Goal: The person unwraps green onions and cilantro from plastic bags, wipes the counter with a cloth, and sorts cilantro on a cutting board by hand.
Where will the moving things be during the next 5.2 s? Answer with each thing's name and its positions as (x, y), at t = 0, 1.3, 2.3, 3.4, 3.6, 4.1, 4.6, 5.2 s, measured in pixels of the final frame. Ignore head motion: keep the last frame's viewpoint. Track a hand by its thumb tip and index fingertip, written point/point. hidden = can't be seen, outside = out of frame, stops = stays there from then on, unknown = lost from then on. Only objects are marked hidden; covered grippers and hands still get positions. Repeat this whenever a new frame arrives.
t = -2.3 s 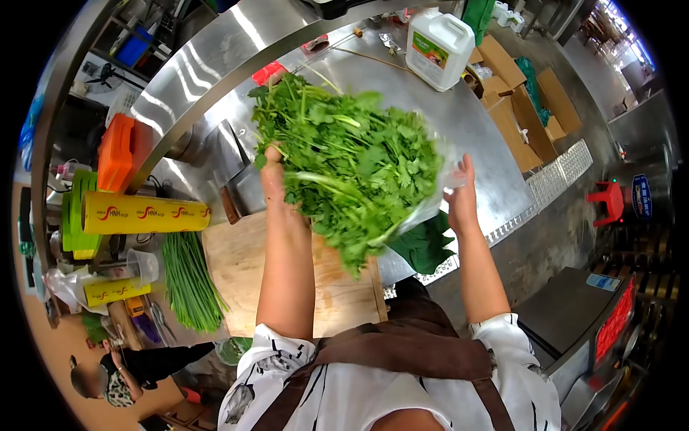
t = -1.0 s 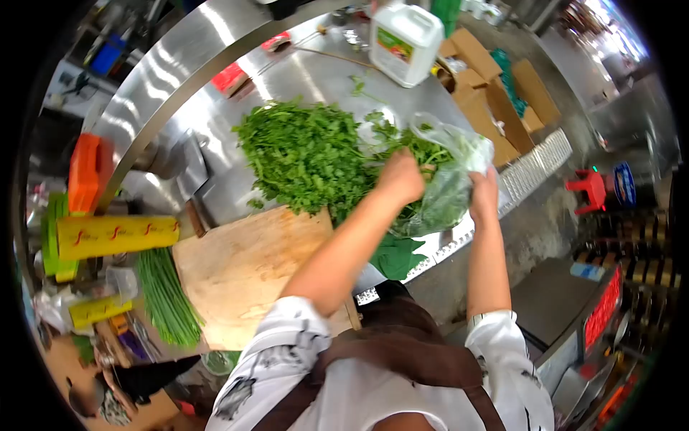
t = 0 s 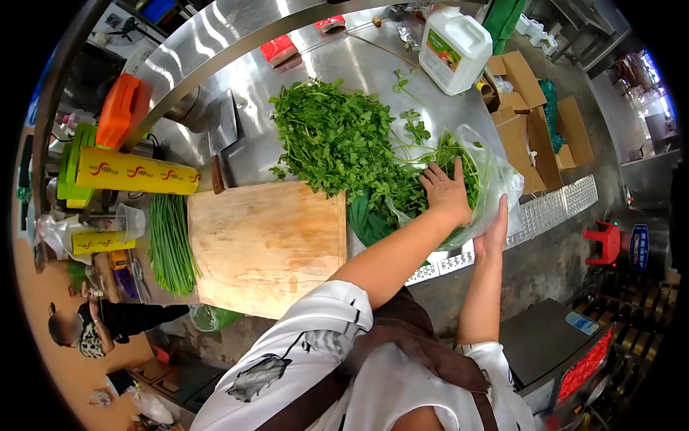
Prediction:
clear plastic bag: (482, 183) (481, 158) (484, 241) (406, 275) (381, 271) (241, 314) (201, 347) (157, 300)
left hand: (460, 212)/(450, 156) (409, 157)/(395, 119) (409, 93)/(388, 61) (388, 218)/(383, 158) (392, 283)/(389, 224) (237, 331)/(243, 300) (199, 350)/(195, 345) (154, 301)/(157, 301)
right hand: (505, 196)/(490, 186) (525, 184)/(513, 171) (563, 228)/(554, 212) (453, 244)/(425, 223) (414, 230)/(398, 204) (253, 307)/(226, 281) (202, 360)/(178, 330) (190, 329)/(184, 314)

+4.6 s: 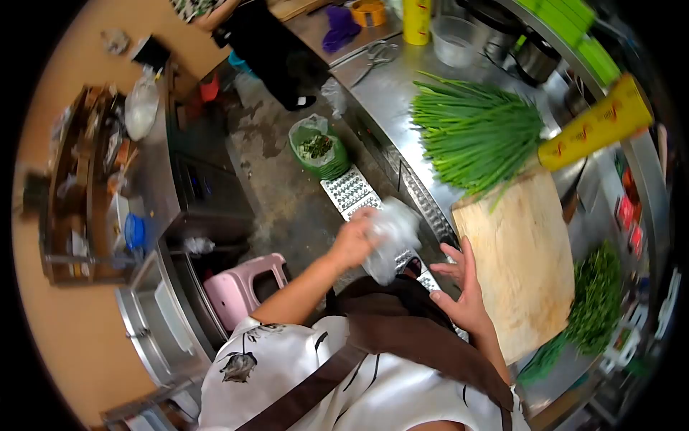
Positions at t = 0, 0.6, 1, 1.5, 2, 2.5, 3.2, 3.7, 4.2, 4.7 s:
clear plastic bag: (391, 237) (332, 86) (336, 103) (318, 89) (324, 104) (320, 91) hidden hidden hidden hidden
green cloth: (541, 361) (541, 361) (541, 361) (541, 361) (541, 361) (541, 361) (541, 361) (551, 377) (565, 227) (577, 195)
left hand: (382, 233)/(383, 222) (329, 82)/(329, 85) (334, 91)/(340, 95) (341, 86)/(346, 91) (341, 89)/(346, 93) (329, 87)/(333, 89) (373, 167)/(364, 170) (481, 265)/(470, 258) (602, 243)/(603, 233) (581, 265)/(582, 255)
right hand: (435, 291)/(466, 238) (400, 203)/(408, 179) (377, 186)/(392, 179) (381, 195)/(400, 193) (378, 231)/(390, 234) (392, 253)/(406, 256) (537, 358)/(548, 370) (566, 380)/(573, 371) (593, 308)/(605, 300) (595, 313)/(607, 308)

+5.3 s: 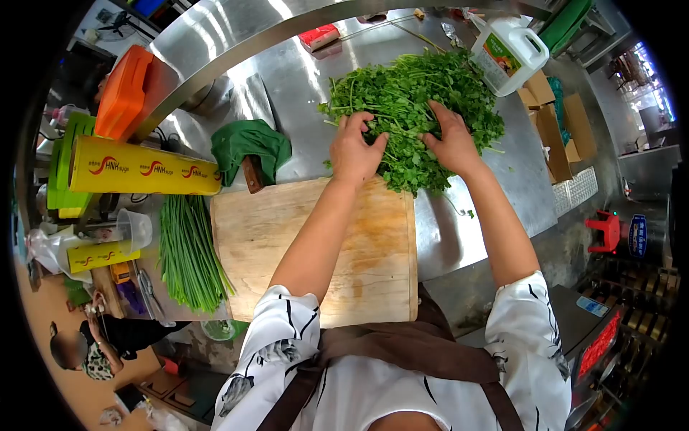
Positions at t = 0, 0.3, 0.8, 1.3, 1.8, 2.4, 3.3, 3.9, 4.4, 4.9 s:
large pile of cilantro: (415, 113) (410, 115) (400, 115) (401, 120) (392, 131) (396, 121) (417, 111) stops
small cilantro sprigs: hidden (354, 137) (326, 177) (349, 208) (328, 236) (319, 245) (322, 250) (332, 252) (316, 265) (336, 262)
left hand: (382, 136)/(372, 120) (356, 135)/(354, 130) (336, 174)/(331, 162) (344, 208)/(347, 204) (327, 241)/(330, 239) (325, 254)/(328, 257) (323, 265)/(325, 263) (333, 269)/(332, 268) (301, 270)/(304, 264) (319, 270)/(324, 264)
right hand: (425, 137)/(434, 102) (426, 141)/(433, 109) (390, 161)/(388, 155) (377, 198)/(379, 180) (420, 167)/(423, 160) (384, 207)/(371, 175) (443, 204)/(438, 177) (460, 158)/(465, 134) (450, 188)/(441, 173) (432, 135)/(440, 141)

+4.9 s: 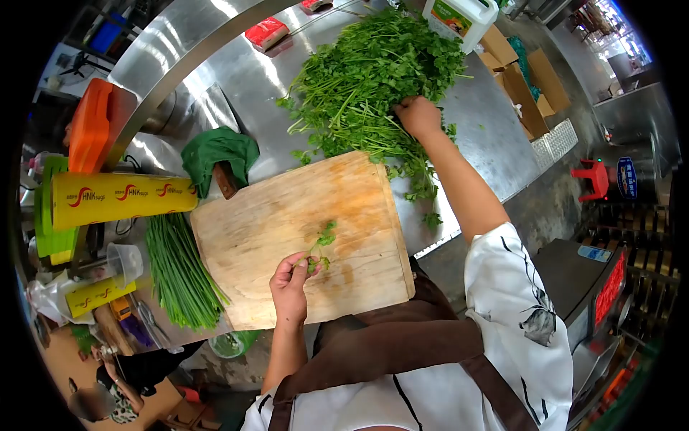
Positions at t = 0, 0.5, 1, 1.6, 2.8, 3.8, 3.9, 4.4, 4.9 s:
small cilantro sprigs: (319, 250) (329, 240) (332, 252) (315, 233) (322, 242) (298, 245) (298, 246) (299, 246) (263, 269)
bunch of cilantro: hidden hidden hidden hidden hidden (399, 119) (387, 153) (394, 161) (355, 199)
left hand: (302, 262)/(307, 254) (335, 263)/(319, 238) (324, 256)/(320, 250) (317, 236)/(316, 233) (312, 227)/(328, 232) (298, 246)/(295, 255) (298, 247)/(295, 256) (299, 246)/(297, 254) (253, 261)/(256, 267)
right hand: (393, 107)/(403, 112) (465, 112)/(467, 119) (405, 169)/(398, 151) (402, 162)/(399, 155) (334, 264)/(330, 240) (409, 123)/(407, 103) (400, 181)/(387, 157) (405, 181)/(399, 130) (345, 204)/(335, 198)

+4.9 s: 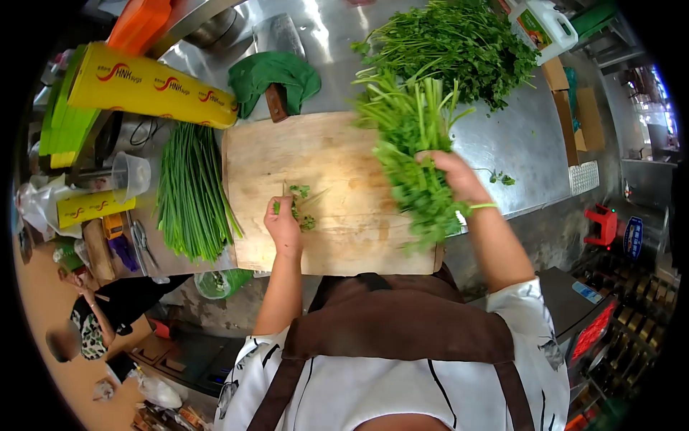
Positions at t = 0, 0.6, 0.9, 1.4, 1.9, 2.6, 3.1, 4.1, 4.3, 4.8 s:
small cilantro sprigs: (296, 205) (285, 210) (316, 217) (285, 216) (288, 144) (326, 217) (307, 216) (254, 219) (237, 228) (194, 310)
bunch of cilantro: (418, 156) (336, 189) (345, 188) stops
thick bunch of cilantro: hidden hidden hidden hidden hidden hidden (470, 38) (466, 81) (366, 171) hidden
left hand: (288, 194)/(290, 201) (295, 199)/(291, 194) (327, 211)/(322, 207) (296, 205)/(296, 201) (295, 146)/(289, 139) (309, 194)/(322, 200) (293, 199)/(303, 210) (235, 204)/(243, 209) (218, 210)/(225, 209) (185, 311)/(187, 310)
right hand: (424, 153)/(408, 147) (371, 193)/(370, 163) (372, 208)/(367, 191) (352, 171)/(353, 166) (414, 165)/(412, 157) (351, 202)/(335, 179) (438, 58)/(413, 13) (466, 51)/(469, 52) (362, 154)/(392, 124) (416, 167)/(430, 131)

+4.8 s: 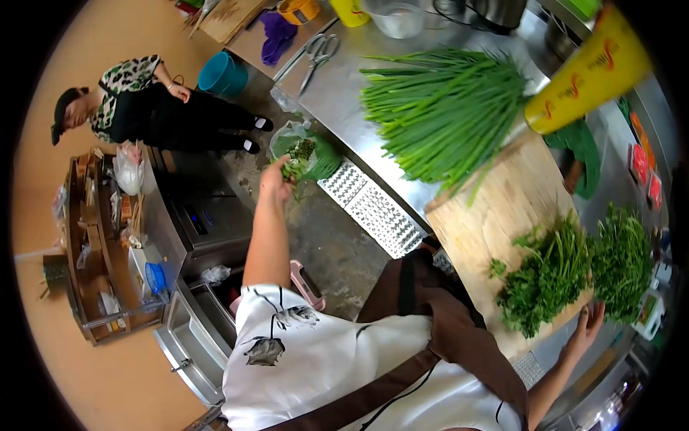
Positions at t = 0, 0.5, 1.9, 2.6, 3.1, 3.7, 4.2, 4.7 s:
bunch of cilantro: (544, 275) (544, 275) (546, 271) (539, 272) (540, 274) (544, 278) (551, 285) (552, 290)
left hand: (286, 156)/(288, 156) (253, 120)/(248, 116) (567, 277)/(561, 250) (550, 253)/(545, 246) (546, 258)/(544, 248) (546, 256)/(541, 243) (558, 281)/(575, 264) (557, 293)/(568, 279)
right hand: (587, 310)/(602, 301) (581, 323)/(597, 310) (568, 303)/(568, 290) (555, 305)/(568, 291) (571, 286)/(583, 274) (591, 298)/(603, 285) (584, 299)/(592, 287) (597, 318)/(605, 303)

